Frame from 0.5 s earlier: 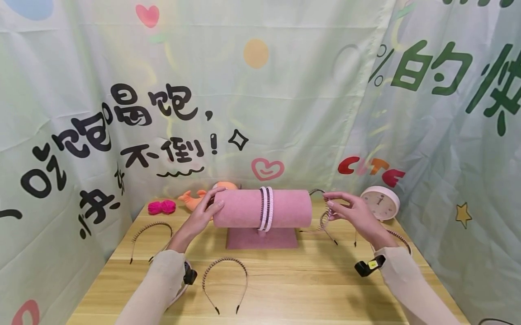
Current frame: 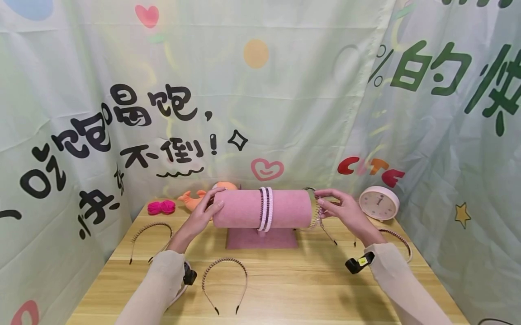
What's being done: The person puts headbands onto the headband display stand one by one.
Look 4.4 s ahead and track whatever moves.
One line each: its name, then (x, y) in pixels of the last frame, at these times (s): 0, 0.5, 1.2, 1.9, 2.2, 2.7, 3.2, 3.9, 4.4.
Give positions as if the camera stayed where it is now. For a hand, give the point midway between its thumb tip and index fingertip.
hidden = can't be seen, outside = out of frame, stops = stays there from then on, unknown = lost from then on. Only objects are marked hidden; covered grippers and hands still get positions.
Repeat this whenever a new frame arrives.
pink and black braided headband: (312, 209) (308, 209) (306, 209) (291, 209) (285, 209) (277, 209) stops
right hand: (322, 198) (314, 197) (315, 201) (298, 200) (291, 200) (283, 200) (280, 200) (314, 194) (339, 198)

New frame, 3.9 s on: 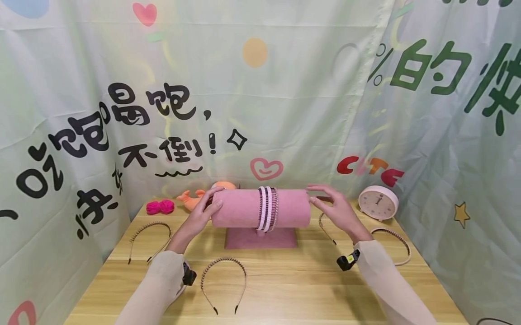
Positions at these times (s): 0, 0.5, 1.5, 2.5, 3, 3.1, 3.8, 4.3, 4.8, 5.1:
pink and black braided headband: (335, 227) (335, 227) (335, 227) (332, 226) (331, 233) (331, 234) (333, 243) (337, 251) stops
right hand: (313, 194) (338, 198) (350, 219) (347, 224) (349, 225) (350, 225) (352, 231) (352, 237) stops

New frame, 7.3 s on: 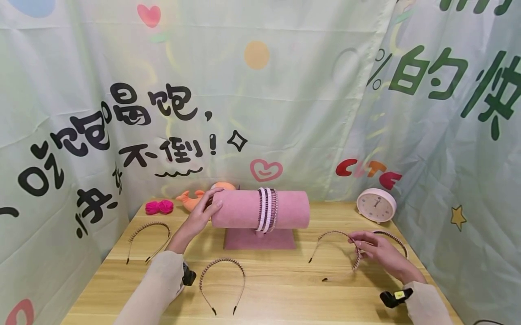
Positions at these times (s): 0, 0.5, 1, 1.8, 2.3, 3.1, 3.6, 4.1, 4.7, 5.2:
pink and black braided headband: (335, 255) (331, 234) (323, 222) (310, 212) (306, 212) (303, 210) (296, 210) (285, 211) (280, 211) (279, 210)
right hand: (357, 241) (352, 226) (341, 212) (321, 199) (312, 196) (312, 199) (304, 199) (292, 200) (288, 199) (286, 200)

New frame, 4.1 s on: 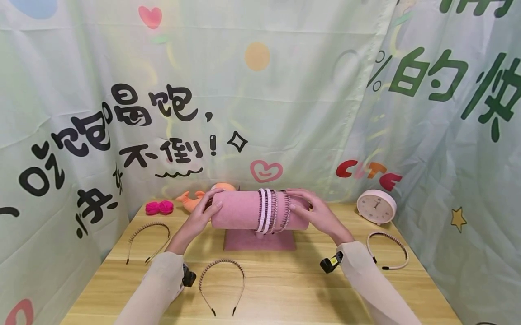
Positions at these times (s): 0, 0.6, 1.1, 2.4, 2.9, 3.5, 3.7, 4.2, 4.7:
right hand: (292, 201) (288, 200) (286, 200) (354, 208) (387, 217) (400, 232) (402, 235) (402, 238) (398, 242)

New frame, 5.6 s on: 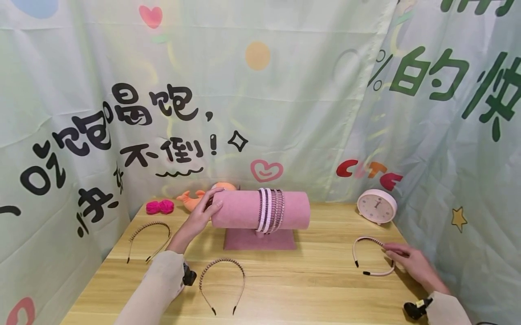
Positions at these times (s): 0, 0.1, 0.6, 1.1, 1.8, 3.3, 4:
pale pink headband with black teeth: (374, 256) (373, 256) (371, 257) (366, 258) (354, 256) (333, 240) (318, 219)
right hand: (390, 250) (389, 251) (387, 250) (384, 248) (374, 251) (349, 230) (333, 211)

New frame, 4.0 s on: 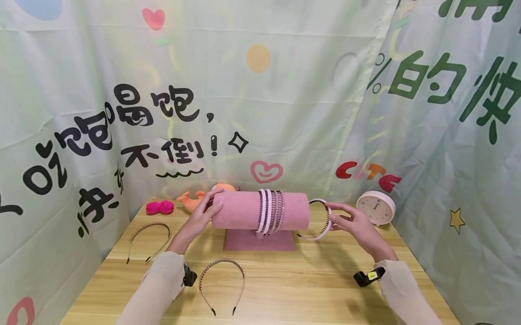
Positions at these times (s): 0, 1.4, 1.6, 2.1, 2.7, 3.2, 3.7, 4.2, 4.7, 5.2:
pale pink headband with black teeth: (317, 219) (309, 211) (308, 210) (307, 211) (304, 211) (297, 211) (289, 211) stops
right hand: (333, 212) (315, 200) (314, 199) (315, 202) (311, 204) (304, 205) (294, 205) (291, 205) (301, 195) (299, 200)

